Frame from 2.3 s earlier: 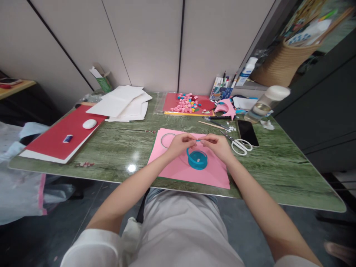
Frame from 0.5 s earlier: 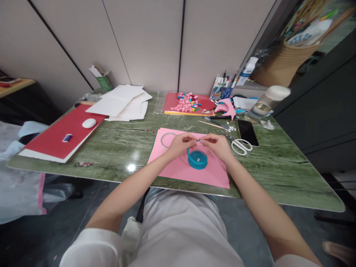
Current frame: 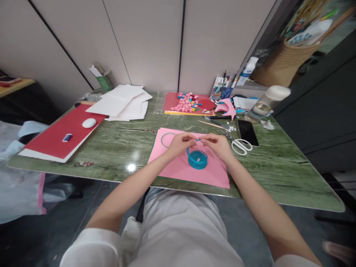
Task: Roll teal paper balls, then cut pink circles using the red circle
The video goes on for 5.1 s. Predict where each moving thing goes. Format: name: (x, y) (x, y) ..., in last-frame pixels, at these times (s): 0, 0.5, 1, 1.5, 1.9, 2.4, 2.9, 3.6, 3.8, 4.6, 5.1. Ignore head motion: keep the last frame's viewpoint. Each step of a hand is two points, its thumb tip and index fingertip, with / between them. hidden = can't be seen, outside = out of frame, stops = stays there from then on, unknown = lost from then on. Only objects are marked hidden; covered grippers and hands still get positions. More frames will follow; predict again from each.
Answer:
teal paper strip: (198, 139) (198, 140) (198, 140) (198, 141) (197, 143) (196, 148) (198, 153) (200, 157) (201, 156) (190, 149) (198, 149)
left hand: (197, 142)/(196, 140) (197, 142)/(196, 140) (198, 143)/(197, 141) (198, 144)/(198, 142) (198, 145)/(199, 142) (195, 149)/(202, 144) (199, 153)/(204, 147) (206, 153)/(207, 148) (206, 153)/(206, 150) (195, 139)/(196, 132) (199, 144)/(202, 139)
right hand: (202, 141)/(200, 140) (202, 141)/(200, 141) (201, 141)/(201, 142) (201, 141)/(202, 142) (200, 143)/(203, 143) (198, 146)/(205, 145) (198, 149)/(205, 146) (201, 149)/(206, 145) (201, 149)/(205, 144) (202, 141)/(205, 137) (201, 143)/(201, 141)

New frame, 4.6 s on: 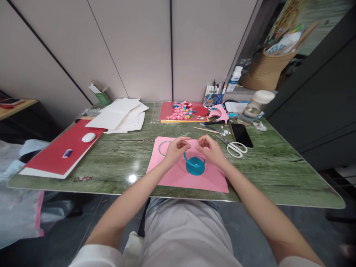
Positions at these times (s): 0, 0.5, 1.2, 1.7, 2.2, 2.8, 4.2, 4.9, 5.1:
teal paper strip: (186, 156) (193, 156) (195, 154) (192, 158) (190, 158) (191, 157) (186, 158) (189, 160) (189, 160)
left hand: (190, 146)/(191, 139) (194, 151)/(197, 145) (191, 152)/(193, 140) (196, 155)/(195, 145) (194, 153)/(193, 145) (193, 151)/(191, 142) (192, 152)/(192, 142) (195, 154)/(194, 145) (195, 155)/(195, 146)
right hand: (197, 147)/(199, 143) (195, 150)/(196, 148) (198, 147)/(196, 146) (195, 152)/(197, 153) (195, 153)/(195, 152) (195, 149)/(190, 147) (194, 151)/(191, 149) (194, 152)/(197, 153) (194, 153)/(199, 154)

